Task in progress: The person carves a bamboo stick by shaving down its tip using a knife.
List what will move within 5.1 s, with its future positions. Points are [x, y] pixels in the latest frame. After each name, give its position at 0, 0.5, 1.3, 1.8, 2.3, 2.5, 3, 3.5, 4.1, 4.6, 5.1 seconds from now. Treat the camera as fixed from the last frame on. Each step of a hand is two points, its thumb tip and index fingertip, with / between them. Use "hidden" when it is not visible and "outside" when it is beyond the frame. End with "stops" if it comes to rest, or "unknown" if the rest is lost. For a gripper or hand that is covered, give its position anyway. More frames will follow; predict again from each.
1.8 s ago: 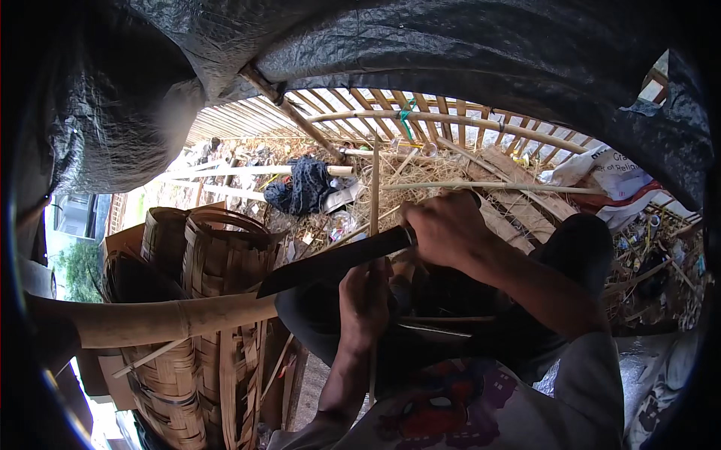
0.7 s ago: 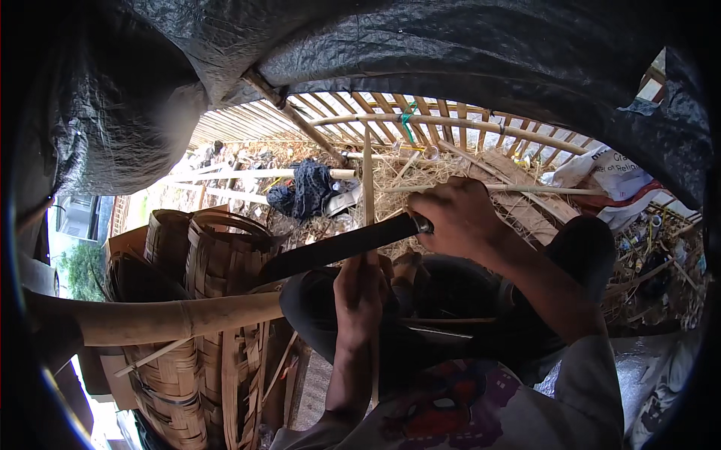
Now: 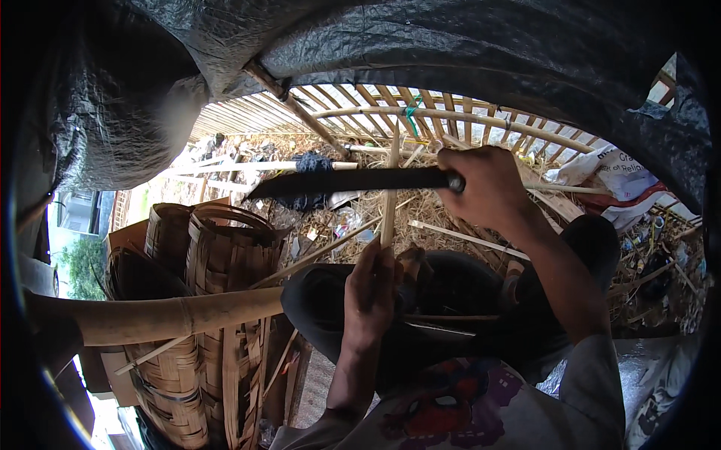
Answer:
large knife: [377, 179] [383, 235] [504, 86] [378, 245] [503, 91] [456, 104] [376, 259] [515, 67] [371, 256] [449, 106] [381, 241]
pointed bamboo stick: [388, 223] [382, 212] [366, 220] [382, 218] [373, 228] [372, 222] [387, 220] [376, 222] [392, 221] [381, 225] [382, 215]
left hand: [388, 257]/[393, 244] [385, 257]/[385, 257] [371, 249]/[378, 244] [383, 255]/[383, 258] [374, 261]/[380, 263] [364, 247]/[375, 270] [372, 255]/[384, 287] [366, 250]/[377, 282] [397, 265]/[397, 268] [387, 269]/[373, 238] [389, 262]/[383, 245]
right hand: [442, 185]/[446, 172] [431, 212]/[431, 203] [505, 111]/[515, 113] [424, 234]/[427, 219] [506, 108]/[515, 109] [463, 138]/[469, 142] [424, 236]/[422, 220] [505, 104]/[510, 114] [424, 244]/[429, 237] [494, 136]/[499, 133] [431, 235]/[433, 218]

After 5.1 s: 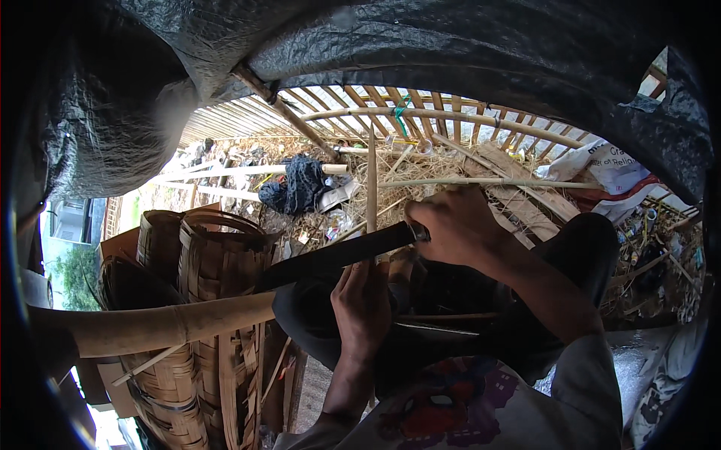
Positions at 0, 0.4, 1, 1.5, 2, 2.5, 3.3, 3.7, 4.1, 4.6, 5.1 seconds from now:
large knife: [372, 244] [378, 222] [376, 226] [420, 122] [404, 119] [391, 128] [399, 133] [389, 159] [411, 155] [481, 87] [408, 250]
pointed bamboo stick: [372, 217] [372, 204] [381, 200] [386, 224] [392, 220] [397, 221] [381, 220] [398, 227] [414, 223] [418, 225] [417, 208]
left hand: [380, 265]/[373, 247] [378, 261]/[365, 237] [386, 266]/[372, 242] [396, 276]/[378, 243] [398, 275]/[378, 241] [401, 277]/[381, 246] [390, 276]/[367, 243] [401, 287]/[385, 252] [415, 285]/[399, 257] [417, 283]/[407, 253] [411, 290]/[403, 264]
right hand: [421, 236]/[423, 218] [424, 208]/[423, 193] [426, 213]/[427, 196] [440, 146]/[449, 145] [438, 151]/[446, 153] [436, 163]/[445, 157] [450, 165]/[453, 160] [452, 165]/[453, 148] [470, 159]/[476, 152] [499, 103]/[508, 105] [452, 218]/[440, 200]

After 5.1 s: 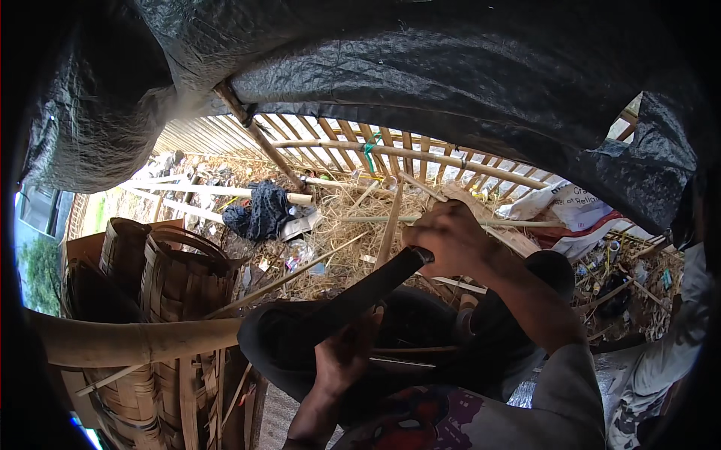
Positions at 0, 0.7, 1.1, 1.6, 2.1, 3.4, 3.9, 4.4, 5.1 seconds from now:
large knife: [374, 287] [361, 290] [418, 130] [346, 307] [378, 173] [329, 297] [421, 135] [328, 302] [457, 121]
pointed bamboo stick: [385, 247] [368, 252] [364, 267] [358, 263] [332, 263] [339, 265] [327, 265] [341, 267] [328, 266]
left hand: [376, 324]/[369, 300] [364, 322]/[355, 298] [364, 319]/[354, 288] [351, 318]/[350, 304] [340, 302]/[327, 278] [345, 302]/[348, 310] [333, 302]/[326, 279] [346, 305]/[353, 312] [334, 299]/[332, 279]
right hand: [418, 258]/[408, 240] [403, 264]/[401, 247] [440, 152]/[449, 153] [385, 282]/[383, 260] [405, 213]/[413, 210] [383, 270]/[380, 263] [439, 163]/[447, 167] [377, 281]/[379, 271] [467, 150]/[475, 149]

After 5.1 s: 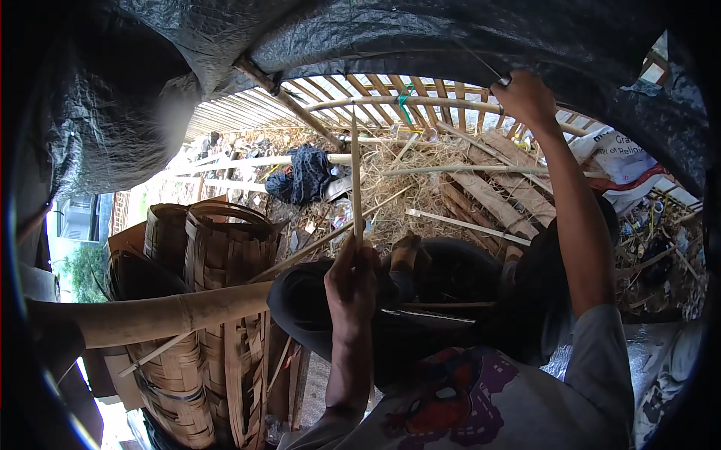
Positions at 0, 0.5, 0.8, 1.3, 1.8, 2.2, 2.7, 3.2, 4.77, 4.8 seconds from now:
large knife: [482, 62] [370, 237] [388, 130] [370, 209] [383, 168] [438, 105] [365, 253] [398, 111] [406, 111] [396, 137]
pointed bamboo stick: [358, 216] [379, 208] [369, 217] [375, 230] [368, 214] [373, 218] [382, 210] [379, 213] [360, 218] [361, 217]
left hand: [366, 249]/[364, 229] [383, 249]/[391, 255] [377, 253]/[382, 248] [374, 253]/[388, 252] [372, 248]/[376, 260] [367, 248]/[376, 265] [380, 248]/[382, 275] [372, 240]/[383, 270] [362, 242]/[375, 263] [363, 244]/[375, 264]
right hand: [496, 91]/[505, 90] [417, 217]/[420, 205] [437, 142]/[445, 132] [430, 197]/[432, 181] [431, 151]/[437, 139] [442, 129]/[453, 133] [412, 229]/[410, 210] [448, 143]/[456, 141] [460, 140]/[467, 133] [446, 157]/[452, 146]

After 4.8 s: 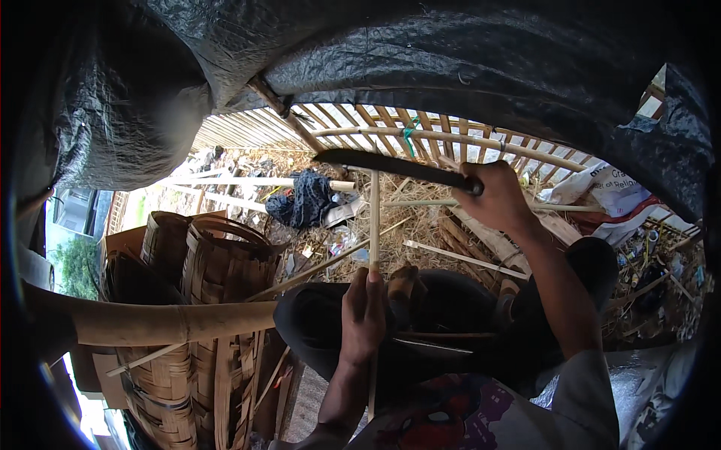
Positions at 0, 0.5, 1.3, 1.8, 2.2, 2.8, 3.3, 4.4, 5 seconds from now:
large knife: [411, 169] [394, 218] [388, 213] [470, 87] [385, 275] [394, 181] [416, 125] [393, 242] [411, 201]
pointed bamboo stick: [374, 244] [395, 245] [397, 244] [402, 237] [407, 228] [398, 245] [403, 251] [397, 265] [386, 252]
left hand: [374, 270]/[384, 290] [404, 276]/[402, 273] [396, 284]/[401, 279] [397, 279]/[409, 272] [392, 282]/[408, 292] [396, 270]/[404, 287] [399, 279]/[406, 283] [396, 288]/[401, 287] [393, 279]/[393, 293]
right hand: [457, 191]/[463, 181] [445, 217]/[443, 196] [445, 203]/[442, 186] [479, 122]/[485, 123] [430, 242]/[427, 227] [444, 189]/[451, 173] [458, 154]/[469, 149] [448, 224]/[444, 203] [467, 187]/[466, 174]

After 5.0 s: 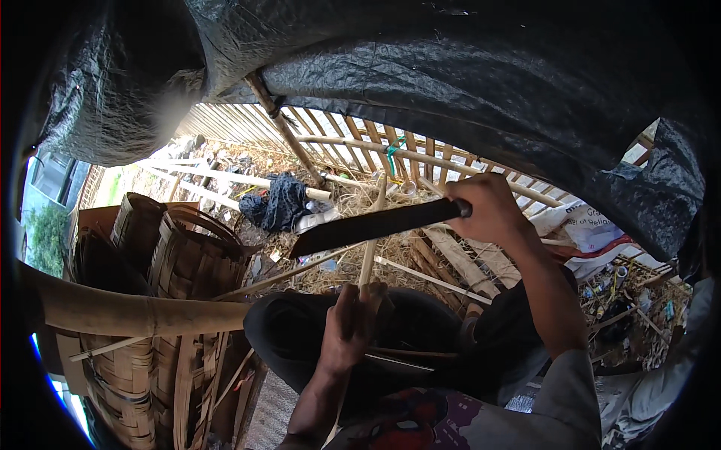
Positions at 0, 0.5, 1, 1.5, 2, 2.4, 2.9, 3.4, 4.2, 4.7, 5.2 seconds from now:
large knife: [394, 220] [454, 141] [378, 257] [467, 128] [378, 261] [458, 146] [379, 242] [379, 221] [408, 129] [412, 130] [428, 125]
pointed bamboo stick: [367, 267] [385, 266] [372, 280] [365, 263] [371, 285] [376, 267] [355, 277] [367, 273] [372, 274] [373, 270] [376, 269]
left hand: [371, 294]/[371, 308] [380, 303]/[378, 315] [372, 298]/[372, 305] [363, 299]/[364, 303] [368, 303]/[368, 309] [371, 307]/[369, 309] [365, 310]/[355, 286] [365, 315]/[361, 303] [367, 318]/[365, 313] [372, 305]/[371, 306] [372, 305]/[371, 306]
right hand: [450, 213]/[451, 201] [477, 160]/[485, 156] [429, 237]/[424, 222] [484, 161]/[492, 160] [427, 242]/[419, 223] [460, 165]/[469, 168] [424, 222]/[424, 208] [438, 212]/[435, 199] [434, 187]/[434, 191] [429, 216]/[406, 183] [433, 214]/[414, 177]

